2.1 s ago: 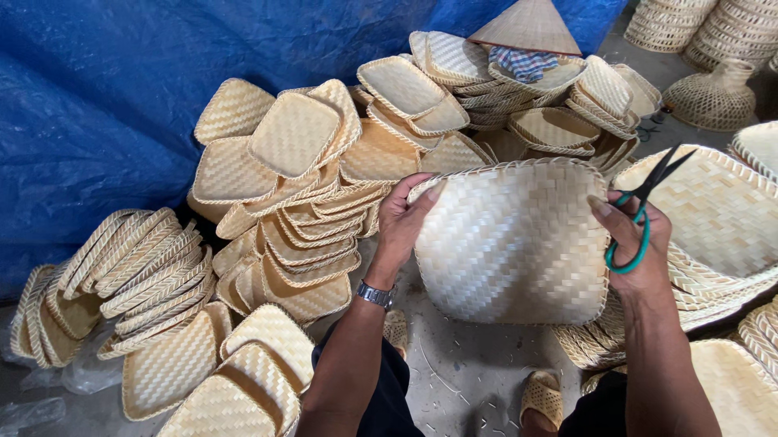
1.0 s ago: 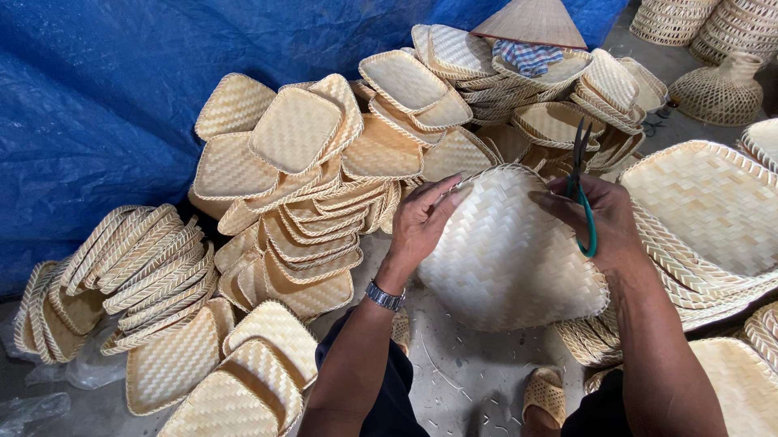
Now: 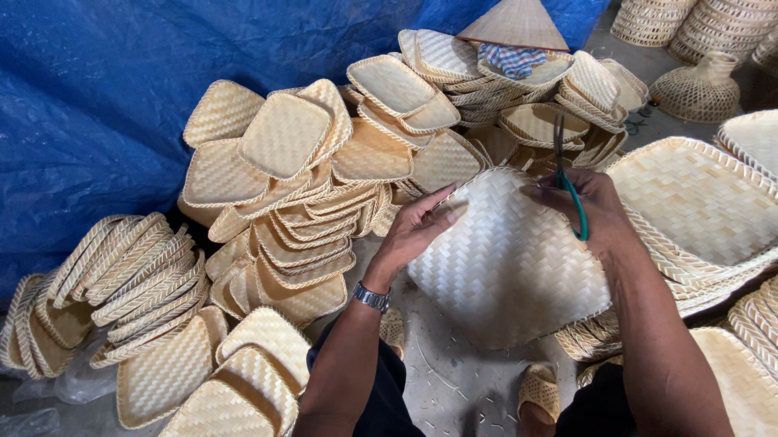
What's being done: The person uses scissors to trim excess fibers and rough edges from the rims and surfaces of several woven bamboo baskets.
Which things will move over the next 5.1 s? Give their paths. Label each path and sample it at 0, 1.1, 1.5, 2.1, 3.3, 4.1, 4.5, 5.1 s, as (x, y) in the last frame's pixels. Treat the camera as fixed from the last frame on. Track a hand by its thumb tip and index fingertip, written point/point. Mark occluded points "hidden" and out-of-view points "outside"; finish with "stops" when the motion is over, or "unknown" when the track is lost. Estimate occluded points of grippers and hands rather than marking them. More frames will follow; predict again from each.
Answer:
green-handled scissors: (563, 180) (536, 188) (509, 175) (536, 180) (598, 200) (740, 212) (704, 248) outside
square woven bamboo tray: (507, 257) (471, 181) (460, 202) (455, 159) (488, 157) (586, 177) (594, 187) outside
left hand: (456, 217)/(455, 183) (416, 189)/(416, 175) (425, 196)/(425, 182) (436, 205)/(433, 186) (481, 259)/(503, 240) (468, 223)/(461, 192) (483, 224)/(493, 205) (524, 239)/(529, 224)
right hand: (532, 194)/(533, 191) (513, 206)/(545, 201) (490, 189)/(531, 197) (515, 193)/(550, 196) (588, 191)/(604, 200) (720, 203)/(728, 216) (693, 239)/(703, 263) outside

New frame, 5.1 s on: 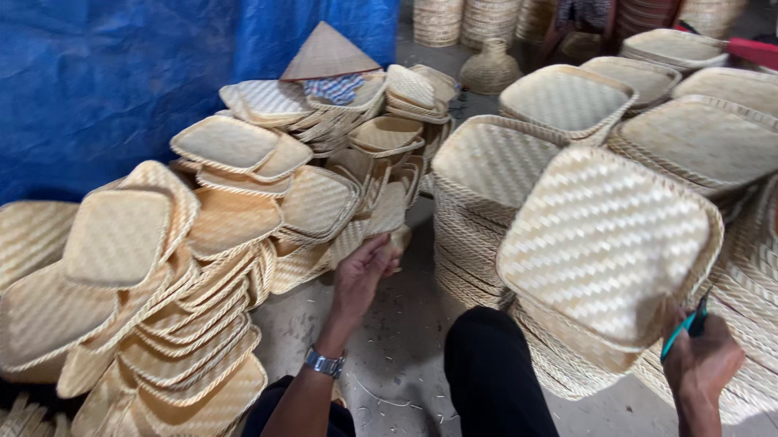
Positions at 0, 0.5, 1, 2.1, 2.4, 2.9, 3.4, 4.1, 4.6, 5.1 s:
green-handled scissors: (693, 323) (679, 400) (668, 353) (647, 341) (642, 343) (632, 341) (639, 339) (550, 295) (519, 291) (493, 287)
square woven bamboo tray: (608, 246) (612, 336) (603, 306) (588, 299) (586, 298) (583, 300) (563, 306) stops
left hand: (385, 253)/(386, 236) (370, 245)/(374, 234) (367, 246)/(368, 236) (364, 252)/(364, 241) (365, 252)/(365, 241) (362, 253)/(362, 241) (357, 252)/(356, 238) outside outside outside
right hand: (672, 312)/(682, 331) (659, 387)/(675, 408) (652, 353)/(666, 366) (628, 334)/(643, 350) (621, 333)/(636, 351) (619, 342)/(637, 354) (621, 334)/(638, 353) (523, 284)/(532, 278) unknown

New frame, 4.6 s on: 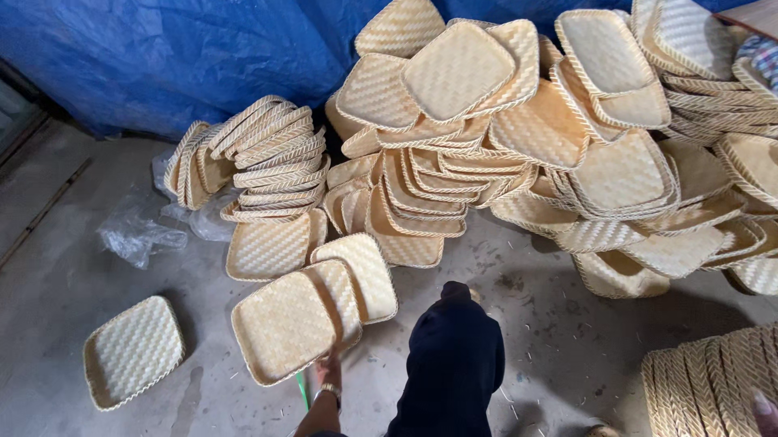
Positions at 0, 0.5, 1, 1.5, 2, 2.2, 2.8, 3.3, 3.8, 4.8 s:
green-handled scissors: outside outside (750, 414) (731, 408) (737, 420) (735, 417) (712, 395) (697, 366) outside outside
square woven bamboo tray: (286, 328) (275, 328) (286, 321) (341, 211) (358, 208) (348, 215) (286, 104) (387, 86) outside (707, 273)
square woven bamboo tray: (333, 306) (318, 295) (324, 307) (387, 241) (394, 224) (389, 228) (366, 240) stops
left hand: (332, 324)/(315, 345) (313, 328)/(321, 338) (297, 340)/(301, 341) (334, 261)/(307, 251) (384, 251)/(354, 234) (385, 255)/(371, 234) (281, 150)/(279, 149) (366, 182)/(373, 176) (585, 255)/(628, 236) (623, 183)/(633, 182)

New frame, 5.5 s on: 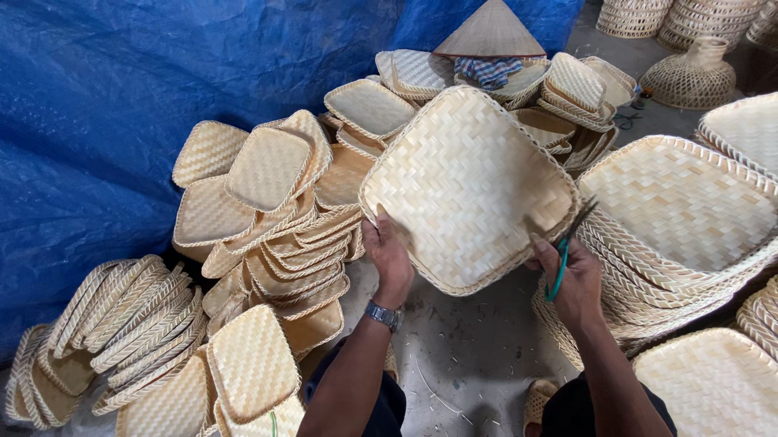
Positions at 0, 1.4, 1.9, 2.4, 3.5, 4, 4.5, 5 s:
green-handled scissors: (565, 243) (581, 249) (586, 246) (552, 255) (514, 254) (489, 248) (496, 238) (491, 239)
square woven bamboo tray: (469, 189) (483, 265) (442, 203) (419, 184) (451, 231) (454, 227) (455, 232) (447, 223)
left hand: (381, 214)/(379, 201) (346, 195)/(359, 200) (342, 200)/(346, 183) (329, 212)/(328, 195) (386, 212)/(390, 205) (387, 212)/(391, 203) (382, 212)/(388, 205) (379, 211)/(382, 203)
right hand: (539, 241)/(533, 238) (554, 252)/(556, 255) (563, 241)/(555, 239) (534, 246)/(525, 251) (503, 267)/(528, 261) (475, 256)/(500, 255) (479, 247)/(506, 263) (466, 250)/(507, 264)

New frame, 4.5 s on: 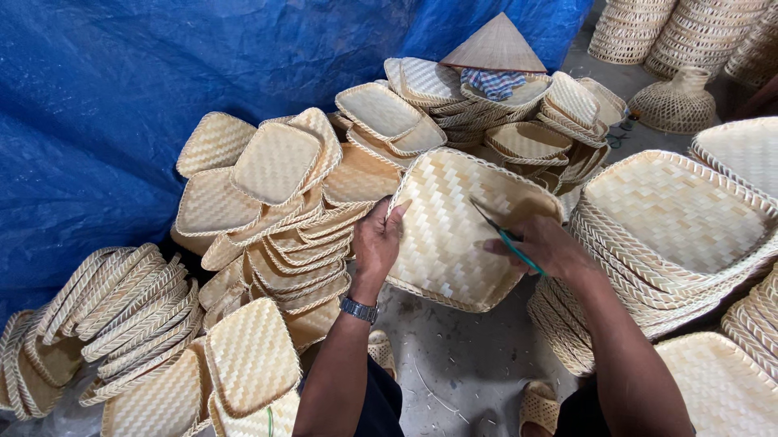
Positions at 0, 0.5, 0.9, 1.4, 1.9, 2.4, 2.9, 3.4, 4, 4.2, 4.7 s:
green-handled scissors: (506, 237) (500, 238) (498, 210) (560, 210) (532, 230) (528, 230) (549, 226) (570, 214) (535, 253) (543, 247) (574, 223)
square woven bamboo tray: (468, 228) (460, 220) (455, 214) (460, 215) (456, 252) (454, 254) (466, 245) (466, 234) (436, 209) (442, 204) (453, 191)
left hand: (400, 206)/(405, 201) (396, 205)/(398, 199) (385, 203)/(387, 197) (382, 201)/(359, 181) (422, 213)/(409, 178) (425, 213)/(416, 186) (322, 200)/(301, 193) (383, 199)/(385, 187) (347, 193)/(353, 207) (358, 201)/(356, 190) (374, 199)/(374, 183)
right hand: (490, 244)/(514, 261) (477, 247)/(515, 262) (486, 233)/(522, 216) (536, 203)/(540, 208) (516, 226)/(528, 227) (516, 228)/(531, 235) (539, 220)/(547, 225) (552, 215)/(555, 216) (519, 258)/(519, 254) (522, 251)/(523, 253) (549, 220)/(544, 222)

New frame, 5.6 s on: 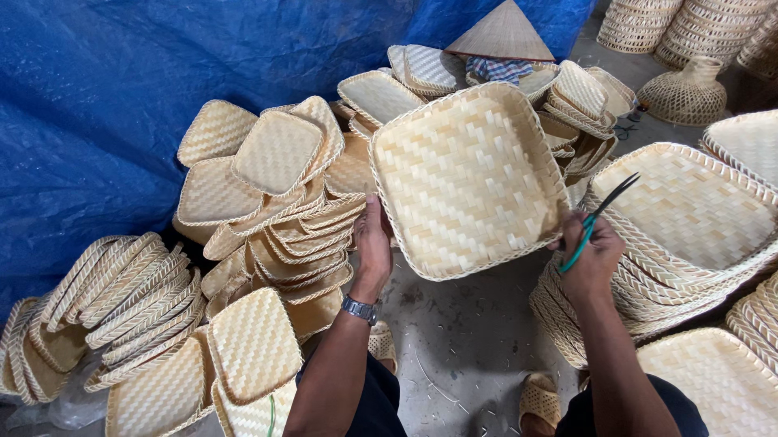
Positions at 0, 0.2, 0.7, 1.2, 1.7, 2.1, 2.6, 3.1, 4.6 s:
green-handled scissors: (590, 222) (616, 213) (642, 225) (489, 228) (483, 226) (484, 226) (532, 199) (542, 197) (532, 241)
square woven bamboo tray: (469, 180) (487, 197) (504, 198) (480, 219) (482, 223) (478, 226) (478, 226) (485, 235) (484, 270)
left hand: (370, 196)/(390, 189) (397, 203)/(372, 166) (435, 229)/(424, 206) (434, 226)/(435, 208) (433, 228)/(433, 208) (432, 228)/(433, 211) (418, 221)/(421, 202) (423, 225)/(427, 204) (442, 227)/(447, 205)
right hand: (567, 214)/(561, 219) (591, 213)/(585, 219) (629, 217)/(608, 227) (489, 241)/(511, 231) (484, 235)/(502, 238) (487, 241)/(508, 228) (529, 218)/(560, 205) (543, 207)/(565, 214) (503, 248)/(507, 250)

